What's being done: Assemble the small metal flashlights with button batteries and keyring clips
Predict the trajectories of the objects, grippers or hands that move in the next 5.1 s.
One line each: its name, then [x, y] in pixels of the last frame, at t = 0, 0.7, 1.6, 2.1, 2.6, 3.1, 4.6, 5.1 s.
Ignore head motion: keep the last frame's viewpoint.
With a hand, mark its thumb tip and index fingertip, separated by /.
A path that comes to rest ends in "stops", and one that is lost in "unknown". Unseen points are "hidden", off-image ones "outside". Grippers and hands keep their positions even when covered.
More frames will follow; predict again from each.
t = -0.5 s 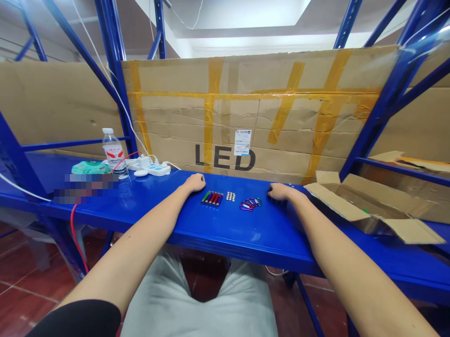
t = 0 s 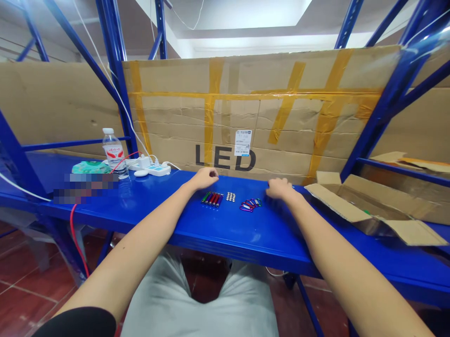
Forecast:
blue metal flashlight body: [219, 200] [219, 201] [246, 184] stops
left hand: [216, 179]/[217, 179] [221, 191]/[222, 194] [227, 186]/[230, 189] [226, 193]/[234, 197] [229, 190]/[237, 195] [227, 191]/[232, 192] [239, 177]/[241, 178] [242, 181]/[246, 181]
right hand: [268, 191]/[269, 187] [221, 204]/[220, 208] [251, 191]/[246, 185] [250, 191]/[245, 185] [250, 192]/[246, 186] [250, 192]/[246, 186] [246, 190]/[243, 183] [246, 189]/[245, 183]

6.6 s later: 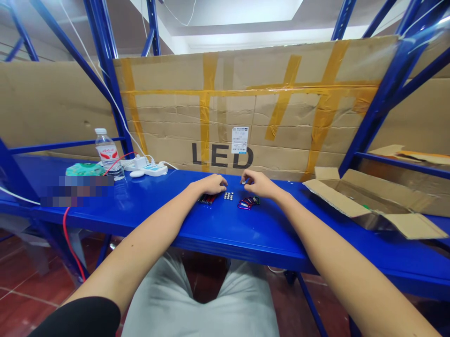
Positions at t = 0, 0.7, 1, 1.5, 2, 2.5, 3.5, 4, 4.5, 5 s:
left hand: [224, 188]/[228, 188] [226, 184]/[228, 186] [240, 181]/[242, 182] [234, 185]/[238, 187] [234, 190]/[233, 193] [231, 188]/[234, 190] [233, 176]/[233, 177] [237, 174]/[237, 177] stops
right hand: [247, 186]/[243, 183] [245, 188]/[241, 185] [242, 190]/[242, 184] [246, 188]/[245, 183] [248, 189]/[244, 184] [246, 189]/[244, 183] [244, 183]/[240, 181] [242, 178]/[237, 176] stops

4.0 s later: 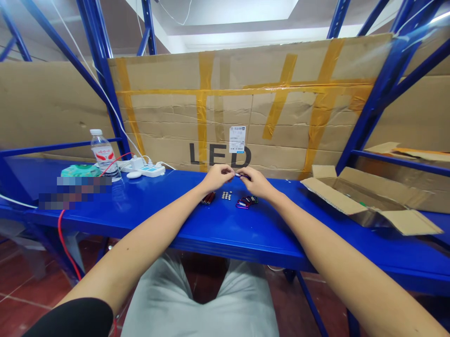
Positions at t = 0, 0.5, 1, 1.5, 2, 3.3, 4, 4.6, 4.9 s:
blue metal flashlight body: [240, 175] [241, 175] [244, 177] [242, 173] [243, 177] [243, 175] [248, 181] [253, 185] [248, 180]
small silver flashlight cap: [235, 173] [237, 174] [237, 176] [237, 172] [238, 175] [239, 174] hidden hidden [244, 179]
left hand: [235, 174]/[235, 176] [237, 176]/[236, 177] [237, 175]/[236, 178] [236, 173]/[236, 175] [239, 176]/[238, 177] [240, 174]/[239, 176] [245, 179]/[250, 182] [247, 183]/[252, 187] [243, 180]/[247, 182]
right hand: [240, 178]/[235, 176] [239, 176]/[241, 179] [241, 179]/[243, 175] [240, 176]/[238, 173] [242, 177]/[242, 179] [242, 176]/[242, 178] [244, 180]/[247, 184] [250, 184]/[255, 185] [246, 184]/[249, 178]

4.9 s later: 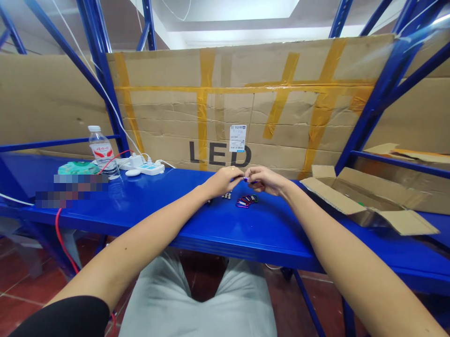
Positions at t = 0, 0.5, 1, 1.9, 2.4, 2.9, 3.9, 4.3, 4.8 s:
small silver flashlight cap: [245, 178] [238, 171] [240, 173] [242, 174] [244, 175] [243, 174] stops
left hand: [243, 179]/[247, 181] [237, 172]/[238, 174] [242, 174]/[240, 175] [239, 175]/[242, 176] [241, 176]/[244, 177] [246, 178]/[249, 182] [240, 173]/[239, 175] [241, 173]/[240, 174] [242, 175]/[245, 178]
right hand: [247, 183]/[249, 178] [242, 174]/[241, 171] [245, 174]/[243, 177] [243, 181]/[245, 175] [241, 179]/[247, 178] [247, 178]/[250, 183] [244, 177]/[246, 173] [245, 172]/[241, 174] [245, 175]/[245, 181]

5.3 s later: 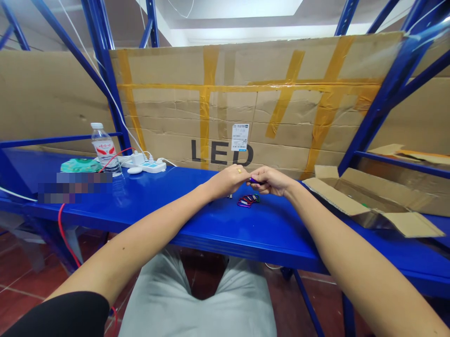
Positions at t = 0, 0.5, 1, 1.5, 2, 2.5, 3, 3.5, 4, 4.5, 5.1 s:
blue metal flashlight body: [252, 180] [247, 174] [248, 171] [248, 172] [246, 176] [245, 177] [249, 169] [246, 173] [245, 180] stops
left hand: [248, 180]/[252, 181] [242, 174]/[241, 177] [244, 171]/[237, 172] [246, 172]/[240, 172] [242, 176]/[244, 177] [242, 177]/[241, 178] [244, 169]/[239, 172] [244, 175]/[240, 175] [242, 179]/[243, 181] [242, 178]/[241, 180] [241, 178]/[242, 178]
right hand: [249, 181]/[251, 182] [243, 177]/[244, 175] [244, 174]/[244, 170] [245, 174]/[249, 176] [241, 177]/[247, 179] [240, 178]/[248, 179] [246, 174]/[245, 171] [243, 174]/[246, 176] [242, 177]/[245, 184] stops

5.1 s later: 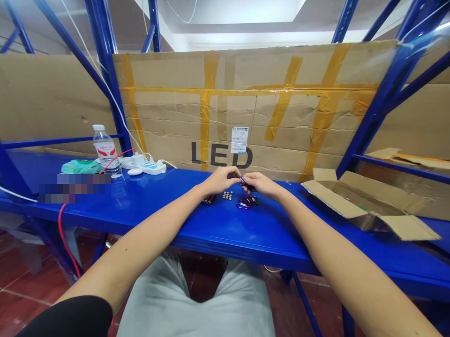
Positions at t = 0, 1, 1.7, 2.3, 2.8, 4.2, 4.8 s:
blue metal flashlight body: [243, 183] [239, 178] [231, 169] [228, 171] [230, 179] stops
metal keyring clip: hidden [244, 205] [240, 205] [237, 175] [238, 172] stops
left hand: [240, 180]/[241, 180] [240, 191]/[243, 171] [240, 180]/[232, 161] [233, 179]/[233, 165] [236, 174]/[237, 177] [237, 171]/[237, 172] [241, 172]/[237, 176]
right hand: [239, 178]/[244, 186] [242, 172]/[240, 175] [242, 210]/[242, 211] [243, 181]/[240, 175] [242, 174]/[238, 171] stops

